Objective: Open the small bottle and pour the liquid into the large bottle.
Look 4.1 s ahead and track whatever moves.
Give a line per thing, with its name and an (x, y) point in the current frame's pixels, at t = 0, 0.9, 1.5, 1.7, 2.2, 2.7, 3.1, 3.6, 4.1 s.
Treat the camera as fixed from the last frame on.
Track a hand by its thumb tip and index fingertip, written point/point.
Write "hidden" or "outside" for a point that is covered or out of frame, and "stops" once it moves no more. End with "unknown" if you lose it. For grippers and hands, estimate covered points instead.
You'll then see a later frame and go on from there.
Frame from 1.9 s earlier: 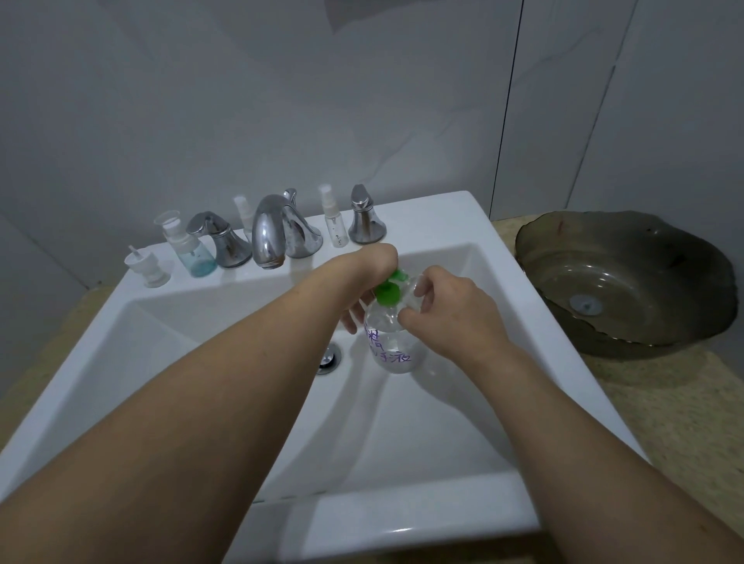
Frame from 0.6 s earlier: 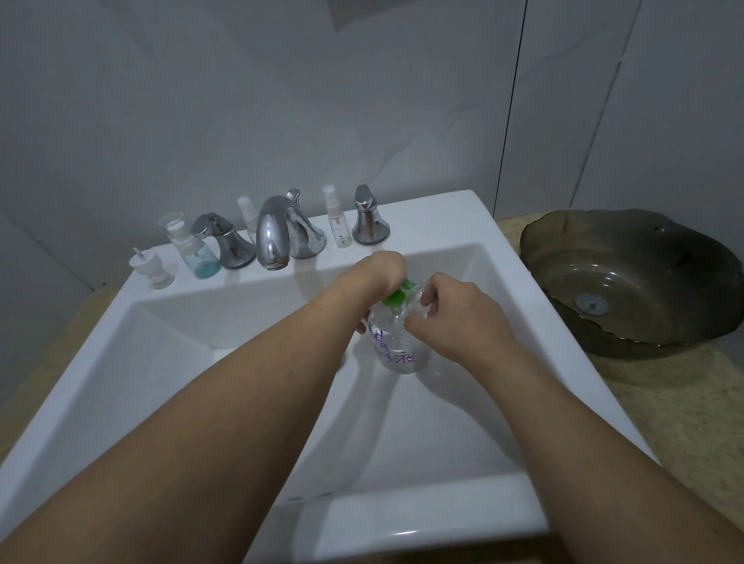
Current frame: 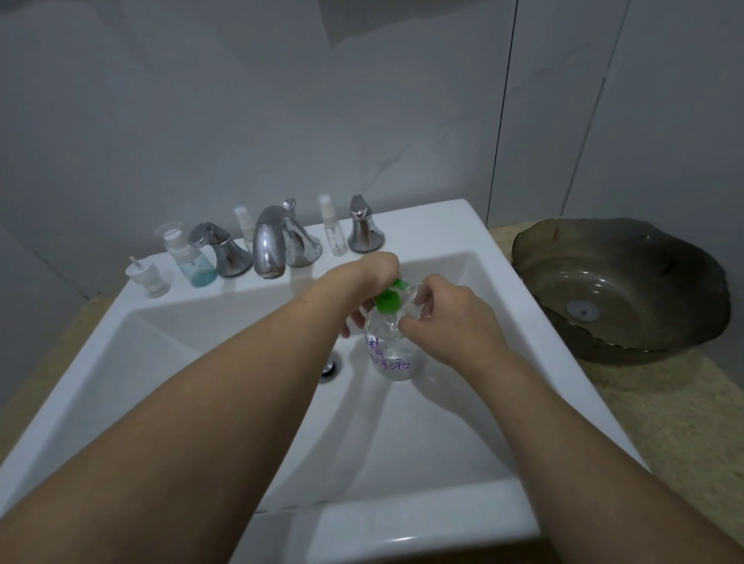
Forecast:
left hand: (387, 282)/(391, 308) (391, 281)/(392, 312) (384, 289)/(392, 313) (394, 277)/(391, 307) (376, 294)/(389, 311) (395, 276)/(394, 304) (378, 294)/(394, 310) (396, 276)/(395, 302) (375, 299)/(390, 313)

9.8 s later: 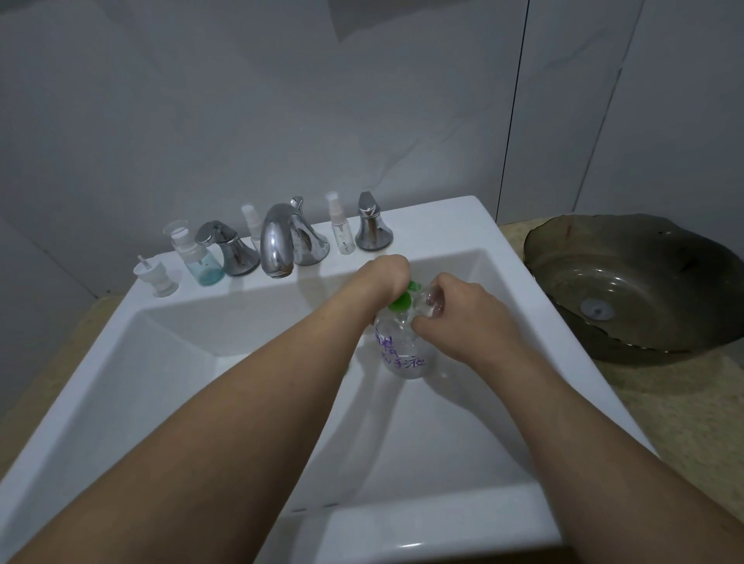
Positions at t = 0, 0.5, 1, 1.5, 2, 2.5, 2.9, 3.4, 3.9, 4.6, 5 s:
left hand: (386, 287)/(394, 300) (407, 271)/(404, 300) (388, 289)/(395, 303) (408, 273)/(405, 301) (388, 287)/(395, 298) (402, 275)/(403, 301) (391, 290)/(397, 292) (402, 274)/(403, 301) (390, 288)/(399, 309) stops

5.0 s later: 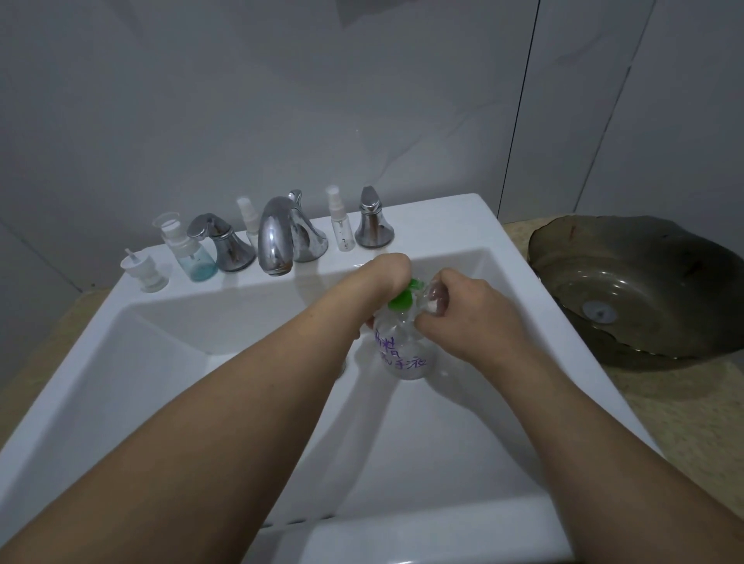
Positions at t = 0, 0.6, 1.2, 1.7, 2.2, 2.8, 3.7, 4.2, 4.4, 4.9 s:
left hand: (394, 286)/(404, 307) (391, 287)/(404, 304) (402, 271)/(402, 302) (394, 290)/(400, 301) (405, 274)/(406, 306) (392, 289)/(403, 304) (392, 288)/(398, 309) (403, 277)/(401, 310) (396, 279)/(402, 306) (404, 273)/(406, 304)

